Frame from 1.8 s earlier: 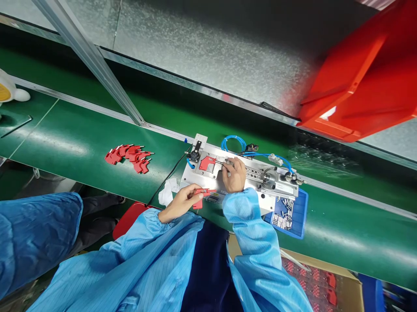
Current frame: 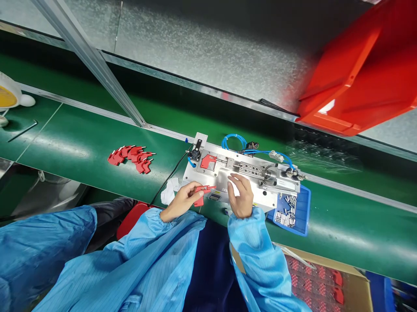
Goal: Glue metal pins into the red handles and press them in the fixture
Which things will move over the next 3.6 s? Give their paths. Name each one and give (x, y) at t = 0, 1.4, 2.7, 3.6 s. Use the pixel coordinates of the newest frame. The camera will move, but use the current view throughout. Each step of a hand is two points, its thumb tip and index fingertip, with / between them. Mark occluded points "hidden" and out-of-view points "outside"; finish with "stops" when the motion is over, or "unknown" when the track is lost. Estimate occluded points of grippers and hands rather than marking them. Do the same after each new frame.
red plastic handle: (207, 161) (207, 161) (234, 186) (226, 187)
red plastic handle: (200, 194) (202, 197) (214, 160) (205, 166)
small metal pin: (221, 161) (221, 161) (244, 185) (237, 188)
left hand: (205, 189)/(204, 192) (206, 193)/(203, 194) (211, 159)/(217, 155) (191, 194)/(190, 197)
right hand: (229, 182)/(224, 175) (227, 190)/(222, 188) (239, 188)/(236, 185) (255, 212)/(254, 209)

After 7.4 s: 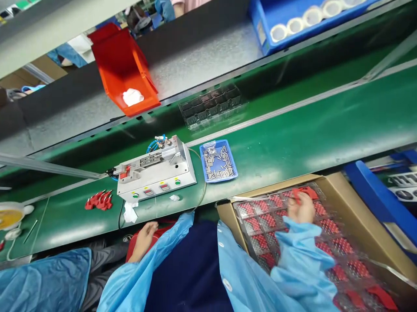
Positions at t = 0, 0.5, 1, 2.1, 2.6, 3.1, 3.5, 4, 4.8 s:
red plastic handle: (124, 172) (124, 172) (124, 172) (124, 172) (124, 172) (124, 172) (124, 172) (124, 172) (152, 178)
red plastic handle: (296, 196) (128, 200) (66, 194) (74, 185) (74, 185) (66, 183) (63, 185) (53, 186) (68, 173)
small white glue bottle: (175, 198) (175, 198) (169, 192) (139, 189) (141, 190) (173, 189) (186, 193) hidden hidden
right hand: (291, 186)/(292, 190) (172, 199)/(174, 200) (163, 193)/(168, 192) (131, 186)/(142, 186) (132, 186)/(143, 186) (166, 190)/(175, 187) (181, 195)/(185, 190) (141, 172)/(139, 169) (156, 176)/(157, 177)

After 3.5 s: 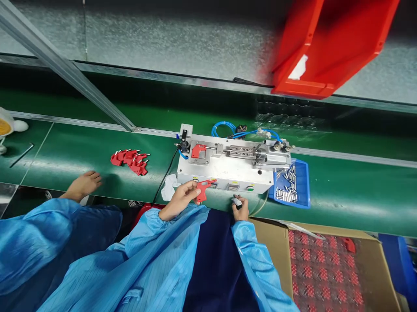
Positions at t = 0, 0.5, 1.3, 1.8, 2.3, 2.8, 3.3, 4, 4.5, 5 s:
red plastic handle: (198, 151) (198, 151) (221, 177) stops
red plastic handle: (201, 191) (189, 183) (189, 180) (189, 180) (191, 177) (195, 176) (190, 176) (198, 153) (202, 150) (203, 149)
small metal pin: hidden hidden hidden hidden (283, 193) (271, 177) (213, 148) stops
left hand: (202, 187)/(198, 192) (189, 180)/(187, 184) (188, 180)/(186, 179) (189, 178)/(186, 178) (191, 175)/(189, 175) (196, 172)/(195, 174) (188, 173)/(188, 175) (194, 155)/(196, 147) (197, 153)/(199, 144) (202, 152)/(200, 143)
right hand: (231, 201)/(236, 198) (220, 169)/(215, 162) (225, 177)/(223, 176) unknown

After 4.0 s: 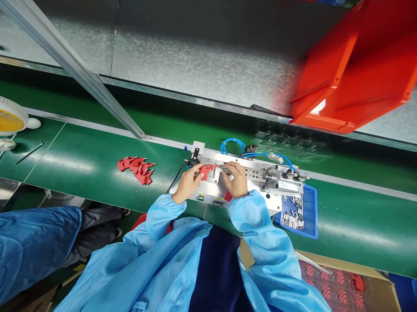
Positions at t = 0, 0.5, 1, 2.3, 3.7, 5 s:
red plastic handle: (228, 196) (228, 196) (228, 196) (228, 196) (222, 218) (228, 211)
left hand: (201, 172)/(204, 164) (205, 171)/(207, 161) (209, 171)/(208, 161) (198, 201)/(194, 204) (221, 231)/(229, 211) (223, 217)/(227, 209)
right hand: (223, 172)/(219, 165) (223, 170)/(220, 164) (230, 175)/(225, 171) (256, 212)/(255, 213) (238, 212)/(237, 205) (237, 209)/(235, 207)

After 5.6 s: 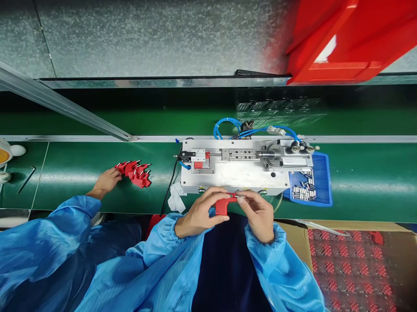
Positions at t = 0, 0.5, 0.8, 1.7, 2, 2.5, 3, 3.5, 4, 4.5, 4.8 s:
red plastic handle: (223, 205) (228, 211) (226, 215) (156, 179) (154, 182) stops
red plastic handle: (201, 161) (201, 161) (201, 161) (201, 161) (201, 161) (206, 156) (223, 224) (234, 229) (238, 227) (238, 221) (239, 221)
white wiping cloth: (176, 198) (176, 198) (176, 198) (176, 198) (176, 198) (176, 198) (176, 198) (178, 202) (219, 161) (220, 158) (217, 159)
small metal pin: hidden hidden hidden hidden hidden hidden (224, 206) (238, 201) (241, 201) (242, 198) (243, 198)
left hand: (229, 216)/(231, 196) (222, 210)/(231, 205) (216, 202)/(230, 208) (162, 175)/(159, 173) (185, 172)/(187, 171) (201, 154)/(202, 154) (224, 215)/(223, 211) (177, 198)/(180, 197) (210, 159)/(216, 157) (212, 155)/(215, 158) (210, 154)/(212, 158)
right hand: (237, 196)/(236, 194) (241, 201)/(233, 194) (241, 206)/(233, 199) (234, 218)/(228, 210) (238, 215)/(232, 210) (238, 216)/(232, 211) (224, 222)/(222, 213) (241, 217)/(235, 215) (245, 216)/(239, 214) stops

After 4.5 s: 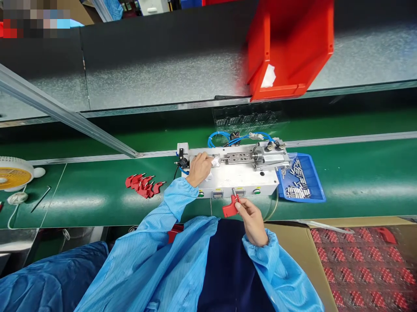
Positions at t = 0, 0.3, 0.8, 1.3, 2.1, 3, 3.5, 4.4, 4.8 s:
red plastic handle: (231, 207) (231, 207) (227, 206) (235, 209) (231, 207) (227, 206) (232, 212) (221, 213) (221, 218)
white wiping cloth: (214, 163) (211, 164) (215, 162) (210, 166) (216, 163) (203, 186) (213, 197) (201, 195) (195, 192)
small metal pin: (234, 192) (235, 191) (229, 191) (237, 193) (231, 192) (229, 189) (224, 190) (213, 196) (210, 197)
left hand: (207, 161)/(210, 164) (205, 160)/(207, 164) (207, 161)/(210, 163) (201, 161)/(204, 163) (206, 162)/(211, 162) (208, 179)/(208, 182) (220, 194)/(220, 190) (205, 181)/(203, 186) (208, 187)/(207, 188)
right hand: (235, 200)/(232, 205) (236, 200)/(234, 205) (231, 199)/(229, 204) (239, 202)/(236, 206) (234, 200)/(232, 204) (232, 198)/(229, 200) (230, 199)/(223, 206) (218, 205)/(218, 204) (219, 202)/(218, 213)

